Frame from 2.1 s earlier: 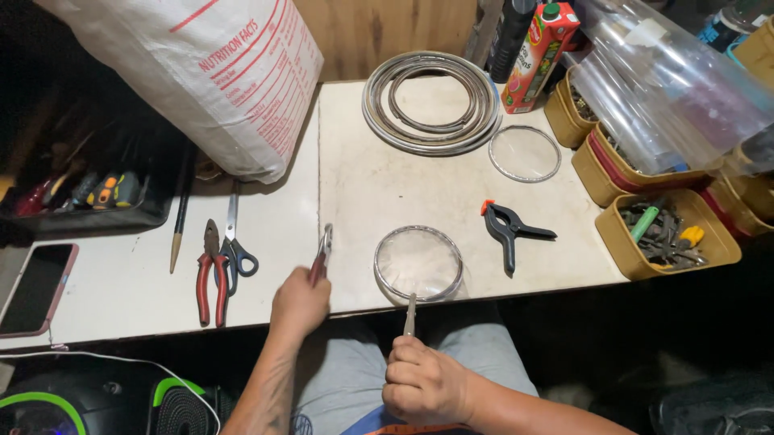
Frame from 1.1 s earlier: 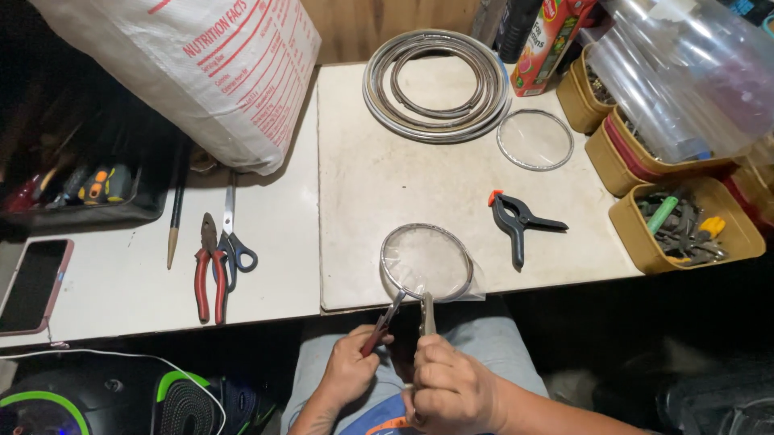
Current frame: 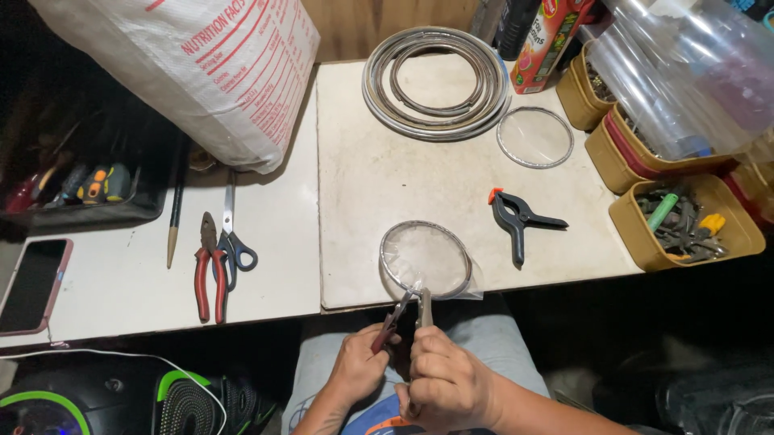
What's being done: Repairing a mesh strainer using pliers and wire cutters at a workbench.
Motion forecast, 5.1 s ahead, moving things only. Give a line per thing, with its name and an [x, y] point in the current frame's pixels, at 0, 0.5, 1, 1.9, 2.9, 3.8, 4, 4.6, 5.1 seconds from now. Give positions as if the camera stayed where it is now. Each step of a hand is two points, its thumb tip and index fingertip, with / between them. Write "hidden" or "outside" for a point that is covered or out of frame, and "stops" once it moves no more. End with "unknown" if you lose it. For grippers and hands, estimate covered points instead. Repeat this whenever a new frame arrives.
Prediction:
slip-joint pliers with dark red handles: [391, 321] [390, 322] [391, 323] [392, 327] [377, 324] [384, 323] [384, 324] [390, 324] [373, 323]
silver locking pliers: [424, 319] [422, 320] [422, 321] [418, 328] [420, 335] stops
left hand: [384, 350]/[398, 344] [379, 355]/[391, 357] [384, 354]/[399, 346] [375, 364]/[391, 358] [359, 362]/[370, 361] [375, 358]/[373, 367] [375, 356]/[364, 366] [380, 356]/[371, 367] [358, 368]/[365, 365]
right hand: [397, 386]/[419, 393] [393, 387]/[419, 396] [396, 385]/[419, 391] [387, 390]/[415, 399] [389, 395]/[404, 408] [390, 393]/[398, 402] [390, 402]/[396, 404] [388, 391]/[398, 401] [387, 397]/[398, 407]

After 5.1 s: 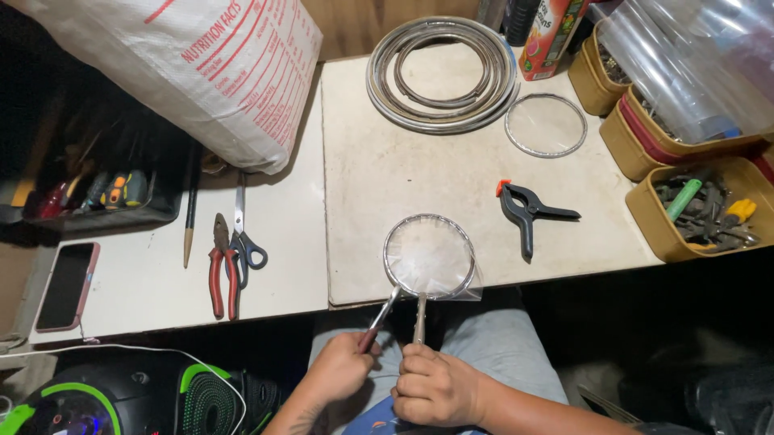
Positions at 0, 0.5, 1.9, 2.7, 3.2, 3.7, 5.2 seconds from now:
metal strainer ring with clear film: [429, 256] [431, 256] [430, 253] [427, 237] [433, 237] [433, 237] [437, 246]
slip-joint pliers with dark red handles: [380, 319] [379, 316] [388, 319] [334, 240] stops
silver locking pliers: [418, 331] [421, 331] [421, 328] [406, 312] [400, 318] [343, 271] [356, 255]
left hand: [366, 362]/[373, 360] [377, 347]/[363, 355] [382, 352]/[370, 360] [340, 274]/[329, 250] [390, 342]/[404, 343] [349, 300]/[342, 268] [427, 292]/[448, 270]
right hand: [389, 392]/[400, 402] [391, 393]/[404, 400] [396, 394]/[399, 396] [374, 366]/[380, 367] [367, 391]/[342, 390] [487, 288]/[488, 287] [464, 291]/[475, 246]

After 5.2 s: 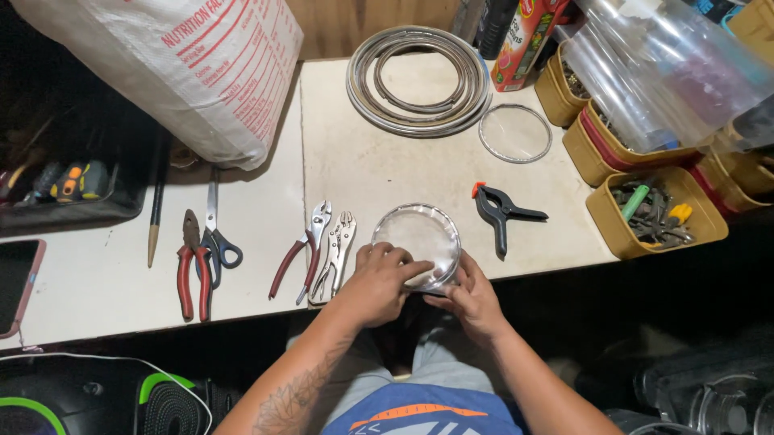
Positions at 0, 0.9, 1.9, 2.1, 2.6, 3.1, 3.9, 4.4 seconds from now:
metal strainer ring with clear film: [416, 247] [415, 249] [412, 245] [410, 246] [414, 244] [407, 232] [403, 218] [403, 216]
left hand: [407, 292]/[426, 270] [422, 275]/[421, 270] [427, 281]/[417, 280] [424, 285]/[415, 277] [425, 274]/[422, 269] [418, 261]/[415, 258] [290, 262]/[281, 257] [299, 271]/[280, 250]
right hand: [443, 290]/[452, 247] [430, 283]/[441, 262] [430, 278]/[440, 268] [432, 276]/[442, 265] [430, 276]/[440, 267] [422, 268]/[428, 268] [416, 249]/[421, 250] [416, 247]/[421, 249]

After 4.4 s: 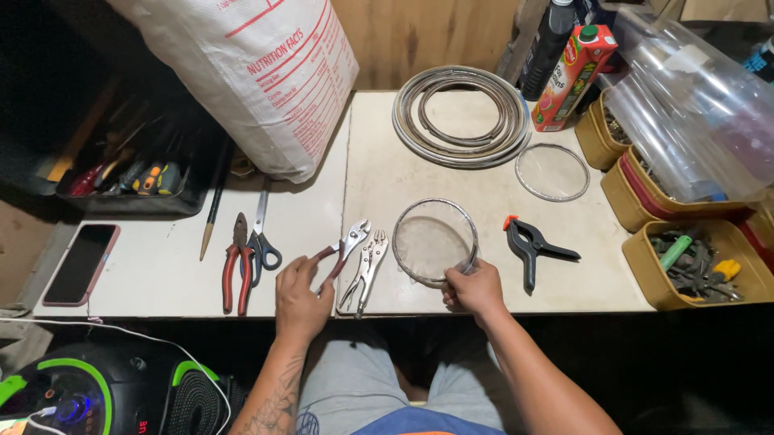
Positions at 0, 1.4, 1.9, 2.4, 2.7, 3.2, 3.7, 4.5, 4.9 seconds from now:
metal strainer ring with clear film: [435, 242] [438, 244] [443, 252] stops
silver locking pliers: [368, 269] [377, 340] [414, 334] [423, 339] stops
left hand: [331, 283]/[317, 261] [381, 389]/[395, 329] [405, 390]/[430, 331] [415, 392]/[429, 318] [417, 390]/[429, 318] [426, 390]/[435, 325] [428, 383]/[435, 368] [429, 388]/[433, 375] [424, 385]/[434, 368]
right hand: [445, 273]/[450, 275] [447, 272]/[459, 276] [448, 284]/[453, 289] [448, 291]/[455, 299] stops

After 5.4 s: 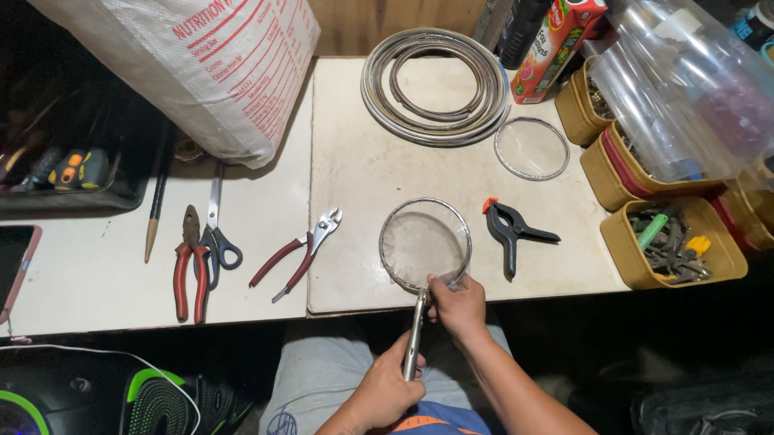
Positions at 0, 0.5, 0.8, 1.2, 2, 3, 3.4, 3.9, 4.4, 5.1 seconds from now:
metal strainer ring with clear film: [424, 245] [425, 245] [425, 245] [424, 246] [415, 250] [448, 252] [415, 270] stops
silver locking pliers: [415, 335] [418, 334] [419, 334] [419, 334] [408, 336] [423, 362] [400, 358] [396, 355] [401, 355] [404, 357]
left hand: [414, 385]/[425, 332] [420, 380]/[428, 354] [419, 383]/[424, 367] [420, 381]/[426, 369] [415, 374]/[418, 359] [412, 408]/[421, 388] [402, 402]/[409, 390] [396, 399]/[404, 383] [404, 397]/[410, 375] [404, 404]/[413, 387]
right hand: [429, 274]/[435, 288] [431, 274]/[436, 290] [431, 275]/[436, 291] [430, 275]/[436, 290] [443, 311]/[446, 310] [453, 315]/[448, 312] [421, 310]/[419, 318] [416, 317]/[418, 317] [419, 308]/[420, 314] [423, 303]/[426, 316]

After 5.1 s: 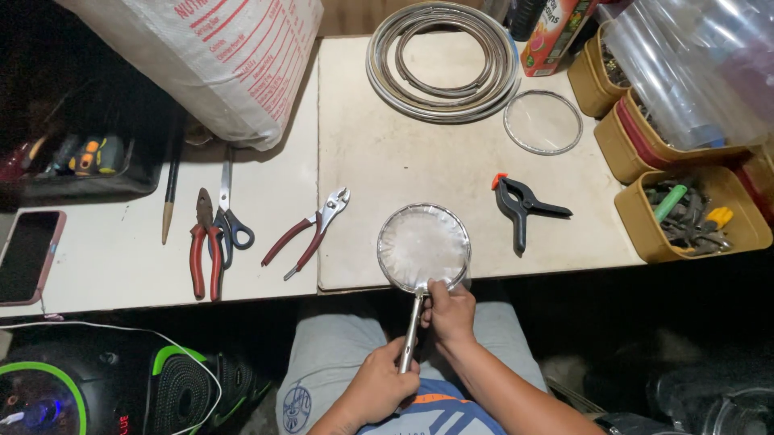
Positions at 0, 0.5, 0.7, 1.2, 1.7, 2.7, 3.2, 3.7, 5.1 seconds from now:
slip-joint pliers with dark red handles: [316, 222] [316, 222] [316, 222] [316, 222] [316, 222] [316, 222] [326, 232] [376, 313] [384, 312]
silver locking pliers: [411, 332] [411, 335] [412, 334] [411, 335] [412, 334] [415, 305] [420, 315] stops
left hand: [411, 376]/[421, 361] [413, 381]/[421, 364] [413, 382]/[414, 375] [411, 380]/[413, 376] [412, 377]/[407, 374] [381, 269]/[372, 297] [321, 251]/[313, 259] [363, 355]/[385, 329] [373, 347]/[390, 335]
right hand: [430, 280]/[433, 293] [431, 278]/[434, 294] [431, 277]/[433, 295] [430, 280]/[431, 296] [430, 279]/[430, 295] [392, 373]/[398, 372] [389, 379]/[403, 384] [394, 369]/[416, 381] [392, 373]/[413, 384]

